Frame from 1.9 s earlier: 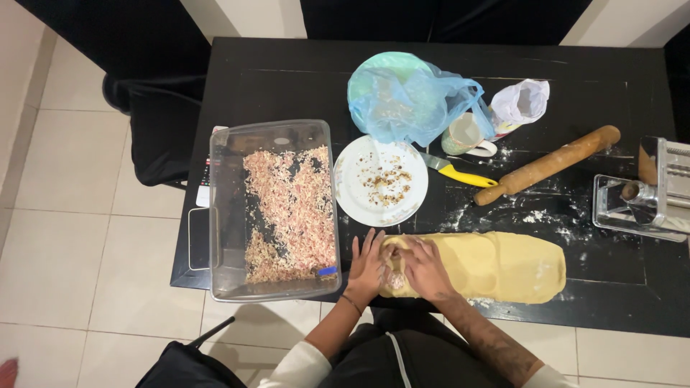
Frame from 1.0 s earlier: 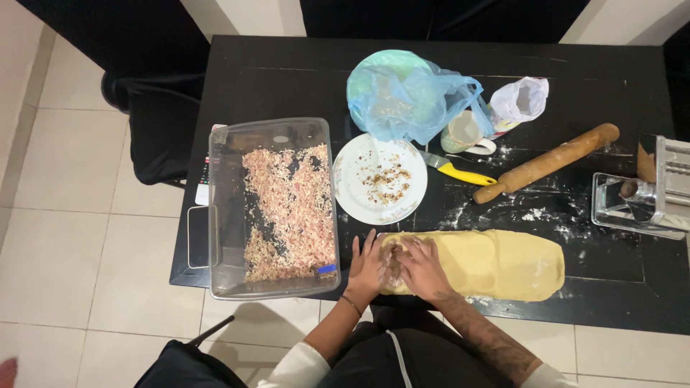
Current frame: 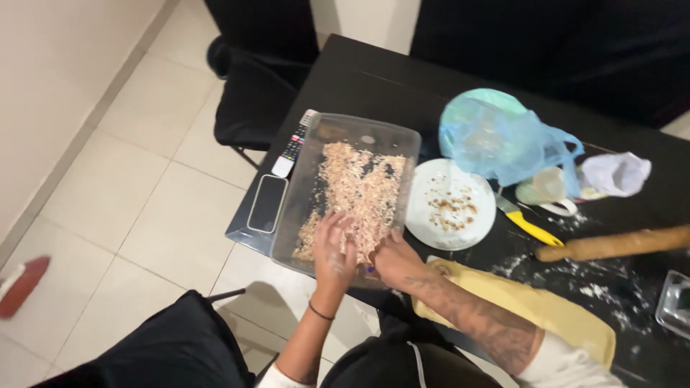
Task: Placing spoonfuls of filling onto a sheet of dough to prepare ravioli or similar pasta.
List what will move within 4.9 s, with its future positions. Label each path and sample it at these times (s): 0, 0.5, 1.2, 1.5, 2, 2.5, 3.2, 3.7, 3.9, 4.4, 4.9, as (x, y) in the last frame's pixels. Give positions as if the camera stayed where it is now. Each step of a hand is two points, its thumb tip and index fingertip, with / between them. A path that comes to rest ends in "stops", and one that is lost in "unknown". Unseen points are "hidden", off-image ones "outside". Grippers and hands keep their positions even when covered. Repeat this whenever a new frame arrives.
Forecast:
blue-handled spoon: (368, 268) (366, 263) (363, 254) (362, 243) (357, 252) (359, 240) (361, 243) (375, 230) (387, 228) (460, 273) (453, 279)
left hand: (350, 239)/(352, 220) (313, 237)/(309, 224) (310, 237)/(309, 226) (299, 237)/(305, 226) (302, 237)/(305, 225) (305, 236)/(310, 224) (346, 224)/(343, 206) (358, 232)/(319, 200) (361, 236)/(333, 206) (435, 270)/(441, 256) (438, 274)/(451, 256)
right hand: (374, 272)/(375, 261) (363, 241)/(362, 239) (371, 246)/(365, 246) (371, 238)/(368, 238) (369, 246)/(366, 245) (367, 235)/(364, 236) (373, 244)/(367, 239) (388, 236)/(384, 230) (402, 236)/(398, 230) (474, 280)/(473, 275) (467, 288)/(468, 286)

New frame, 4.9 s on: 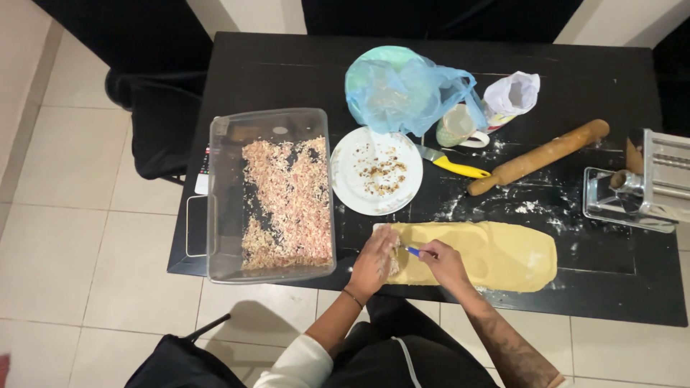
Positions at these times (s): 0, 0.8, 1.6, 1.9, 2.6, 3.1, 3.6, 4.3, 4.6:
blue-handled spoon: (409, 249) (421, 245) (424, 229) (355, 232) (322, 264) stops
left hand: (387, 251)/(393, 230) (397, 263)/(399, 233) (379, 260)/(378, 233) (386, 268)/(382, 241) (380, 265)/(379, 236) (380, 264)/(378, 235) (383, 265)/(383, 235) stops
right hand: (421, 254)/(422, 251) (438, 246)/(437, 244) (447, 232)/(445, 231) (379, 230)/(377, 227) (417, 251)/(416, 241) (410, 250)/(410, 247) (397, 247)/(393, 242) (403, 269)/(417, 241) (391, 268)/(404, 239)

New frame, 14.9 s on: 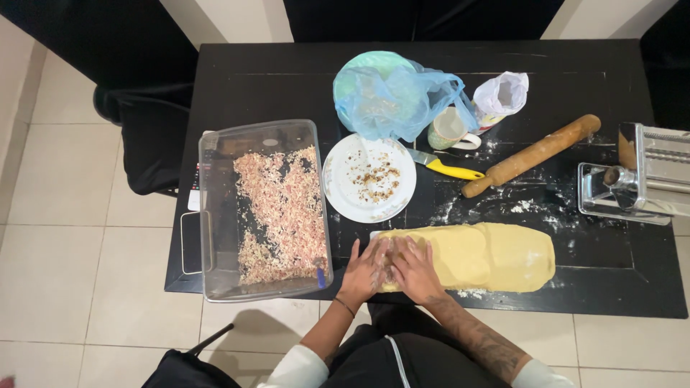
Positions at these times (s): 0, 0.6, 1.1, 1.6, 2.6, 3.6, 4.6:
blue-handled spoon: (320, 274) (320, 274) (320, 274) (320, 274) (320, 274) hidden (286, 258)
left hand: (384, 272)/(385, 240) (382, 270)/(381, 240) (380, 272)/(380, 242) (376, 269)/(372, 239) (257, 264)/(246, 242) (227, 272)/(215, 261) (241, 266)/(242, 251)
right hand: (393, 270)/(390, 250) (394, 266)/(397, 250) (390, 266)/(389, 242) (392, 263)/(390, 241) (307, 266)/(312, 259) (314, 235)/(316, 235) (294, 255)/(290, 253)

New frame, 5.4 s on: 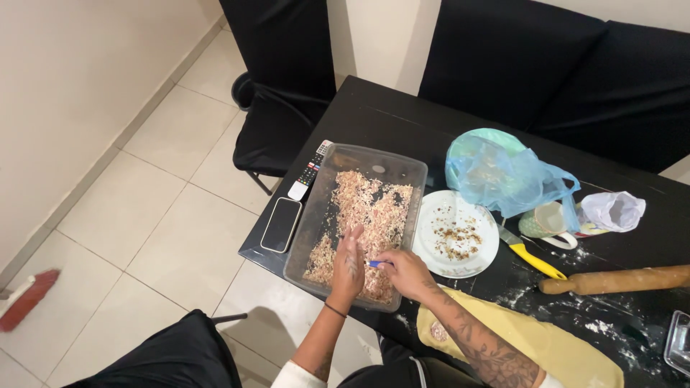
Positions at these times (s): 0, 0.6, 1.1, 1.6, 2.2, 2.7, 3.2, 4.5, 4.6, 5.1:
blue-handled spoon: (372, 264) (385, 255) (390, 263) (439, 274) (493, 319) (488, 314) (484, 310) (499, 341) (491, 341) (485, 348)
left hand: (359, 243)/(358, 226) (342, 243)/(328, 218) (340, 243)/(340, 225) (377, 247)/(361, 232) (451, 283)/(448, 269) unknown
right hand: (381, 266)/(378, 262) (394, 261)/(392, 255) (399, 268)/(398, 262) (446, 285)/(447, 279) (501, 330)/(504, 323) unknown

